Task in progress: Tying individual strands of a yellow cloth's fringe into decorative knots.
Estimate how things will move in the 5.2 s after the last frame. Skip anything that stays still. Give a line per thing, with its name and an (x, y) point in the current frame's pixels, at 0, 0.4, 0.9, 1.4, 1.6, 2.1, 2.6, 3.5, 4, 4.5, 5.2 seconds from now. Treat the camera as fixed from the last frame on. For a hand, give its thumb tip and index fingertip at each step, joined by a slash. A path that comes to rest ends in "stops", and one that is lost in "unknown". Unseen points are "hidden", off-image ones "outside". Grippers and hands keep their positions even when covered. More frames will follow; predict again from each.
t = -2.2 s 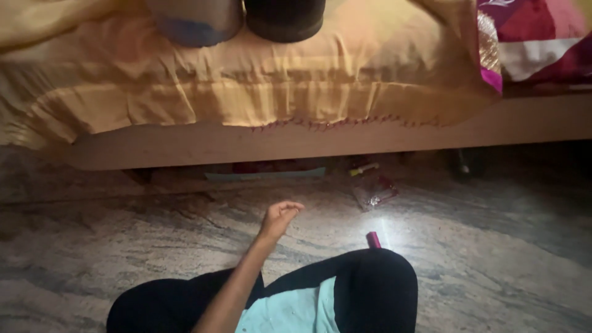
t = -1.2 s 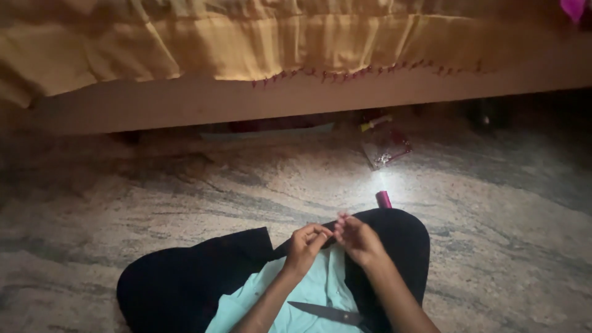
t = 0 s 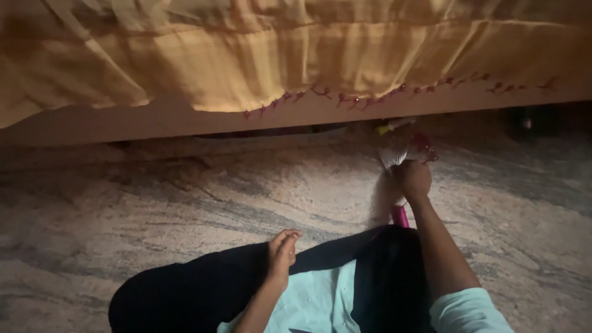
thin red thread strand: hidden hidden (300, 231) (293, 246) (292, 250) (306, 241) (308, 246) (309, 251) (310, 256) (307, 256) (304, 257)
left hand: (295, 234)/(300, 235) (303, 233)/(308, 231) (294, 228)/(298, 223) (280, 240)/(280, 225) (277, 242)/(277, 227) (290, 236)/(291, 223) (293, 236)/(294, 221) (295, 239)/(295, 226) (295, 245)/(295, 230) (293, 248)/(294, 231) (289, 247)/(291, 234)
right hand: (393, 166)/(400, 167) (363, 186)/(364, 183) (303, 239)/(302, 229) (315, 272)/(312, 232) (311, 274)/(313, 239) (312, 262)/(310, 249) (314, 254)/(314, 249) (315, 259)/(315, 254) (314, 262)/(314, 258) (311, 263)/(312, 259) (308, 263)/(309, 260)

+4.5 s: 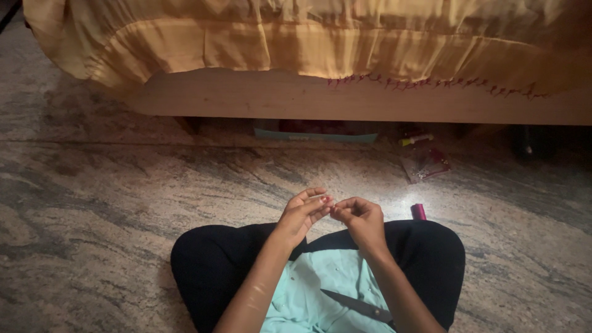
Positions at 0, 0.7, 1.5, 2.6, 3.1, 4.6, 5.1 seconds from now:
thin red thread strand: (332, 206) (329, 207) (329, 206) (335, 209) (341, 200) (327, 127) (329, 128)
left hand: (323, 198)/(323, 191) (319, 198)/(321, 192) (321, 198)/(321, 191) (333, 204)/(329, 189) (332, 178)/(332, 167) (327, 97)/(327, 103) (329, 98)/(327, 103)
right hand: (335, 209)/(336, 207) (333, 210)/(333, 209) (333, 209)/(333, 207) (337, 204)/(335, 198) (351, 171)/(349, 168) (337, 114)/(337, 110) (337, 115)/(338, 111)

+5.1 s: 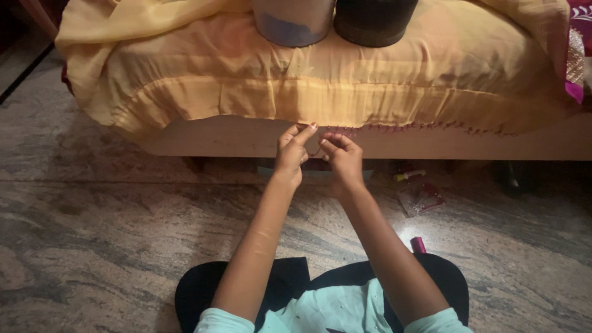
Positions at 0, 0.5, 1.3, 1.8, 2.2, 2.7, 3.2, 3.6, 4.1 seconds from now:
thin red thread strand: (314, 153) (315, 154) (316, 154) (315, 144) (317, 134) (330, 129) (326, 153) (328, 164) (331, 169)
left hand: (313, 125)/(312, 130) (312, 126)/(311, 130) (312, 127)/(310, 130) (312, 126)/(310, 132) (315, 126)/(315, 129) (303, 133)/(311, 134) (317, 143)/(321, 143) (313, 136)/(317, 134) (312, 132)/(315, 131)
right hand: (322, 141)/(323, 137) (320, 139)/(321, 134) (324, 140)/(324, 138) (324, 136)/(330, 134) (327, 123)/(330, 119) (337, 127)/(338, 124) (338, 160)/(336, 162) (340, 181)/(338, 183) (344, 190)/(342, 193)

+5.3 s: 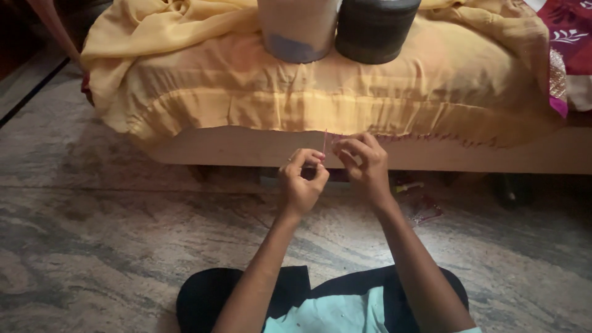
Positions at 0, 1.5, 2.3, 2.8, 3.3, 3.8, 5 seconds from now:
thin red thread strand: (325, 147) (322, 148) (319, 179) (326, 179) (328, 151) (322, 146) (327, 146)
left hand: (320, 163)/(319, 157) (318, 161)/(317, 161) (313, 163)/(313, 163) (320, 144)/(320, 143) (318, 153)/(313, 156) (312, 144)/(313, 150) (317, 139)/(320, 150)
right hand: (340, 153)/(337, 145) (329, 157)/(327, 150) (323, 203)/(323, 199) (327, 219)/(328, 218) (335, 156)/(333, 149) (330, 148)/(333, 143) (336, 151)/(335, 147)

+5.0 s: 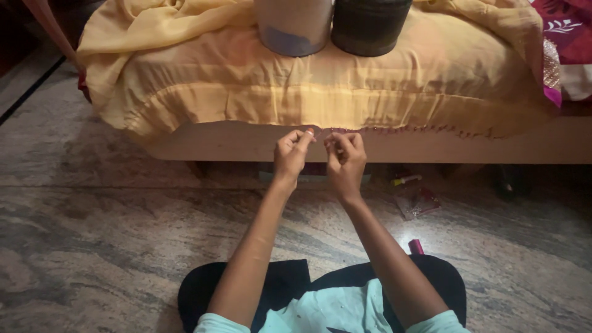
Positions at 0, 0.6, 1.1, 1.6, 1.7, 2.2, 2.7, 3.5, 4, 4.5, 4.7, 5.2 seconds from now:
thin red thread strand: (320, 137) (321, 133) (325, 132) (331, 130) (328, 130) (320, 133) (315, 142) (311, 142) (323, 139) (326, 139) (326, 139) (321, 138)
left hand: (310, 130)/(313, 142) (320, 121)/(316, 135) (321, 133)/(319, 129) (326, 129)/(328, 126) (324, 126)/(325, 123) (318, 132)/(319, 135) (310, 145)/(306, 146) (307, 142)/(302, 145) (319, 138)/(321, 142) (320, 135)/(323, 138) (320, 137)/(323, 138) (315, 137)/(319, 138)
right hand: (329, 141)/(327, 138) (324, 153)/(316, 137) (330, 129)/(328, 130) (334, 127)/(335, 127) (333, 127)/(337, 122) (326, 138)/(326, 131) (326, 145)/(323, 144) (332, 140)/(325, 143) (334, 138)/(325, 142) (331, 142)/(334, 134) (331, 141)/(332, 137) (332, 137)/(329, 139)

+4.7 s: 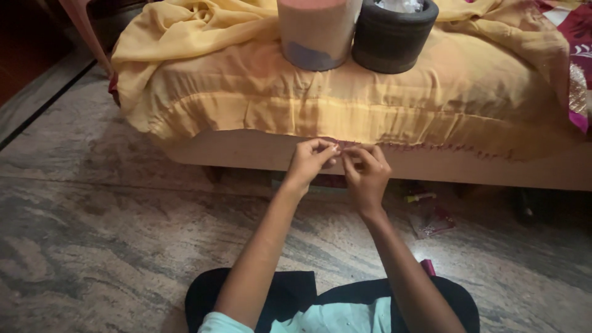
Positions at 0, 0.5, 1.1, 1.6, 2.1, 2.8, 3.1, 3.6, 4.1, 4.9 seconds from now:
left hand: (334, 148)/(337, 149) (330, 148)/(333, 148) (329, 148)/(332, 148) (328, 132)/(331, 151) (339, 145)/(338, 142) (337, 146)/(335, 142) (334, 149)/(333, 145) (321, 152)/(317, 154) (328, 159)/(324, 160) (333, 152)/(335, 155)
right hand: (345, 153)/(346, 148) (346, 149)/(343, 150) (344, 148)/(341, 149) (339, 161)/(336, 154) (344, 150)/(343, 146) (352, 150)/(351, 149) (339, 153)/(342, 149) (350, 155)/(347, 157) (346, 150)/(344, 151) (343, 159)/(340, 161)

